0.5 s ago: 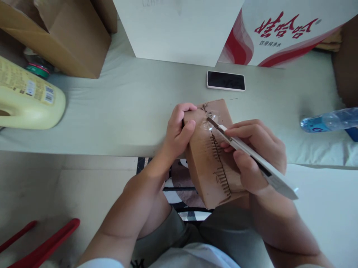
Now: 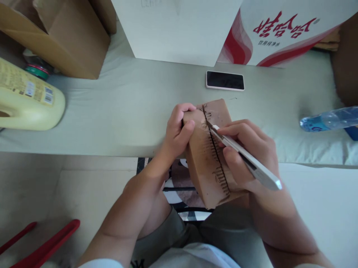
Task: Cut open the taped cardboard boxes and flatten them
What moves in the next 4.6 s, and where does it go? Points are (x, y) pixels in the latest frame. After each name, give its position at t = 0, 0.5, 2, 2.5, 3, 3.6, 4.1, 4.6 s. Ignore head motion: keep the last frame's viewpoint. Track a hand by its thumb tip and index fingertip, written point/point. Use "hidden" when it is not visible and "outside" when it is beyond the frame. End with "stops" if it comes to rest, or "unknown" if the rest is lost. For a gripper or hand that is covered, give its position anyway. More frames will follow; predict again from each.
white utility knife: (245, 156) (253, 160) (270, 170) (272, 175) (273, 180) (268, 184) (273, 187) (277, 174)
right hand: (224, 149)/(218, 140) (233, 153)/(225, 143) (252, 162)/(239, 153) unknown

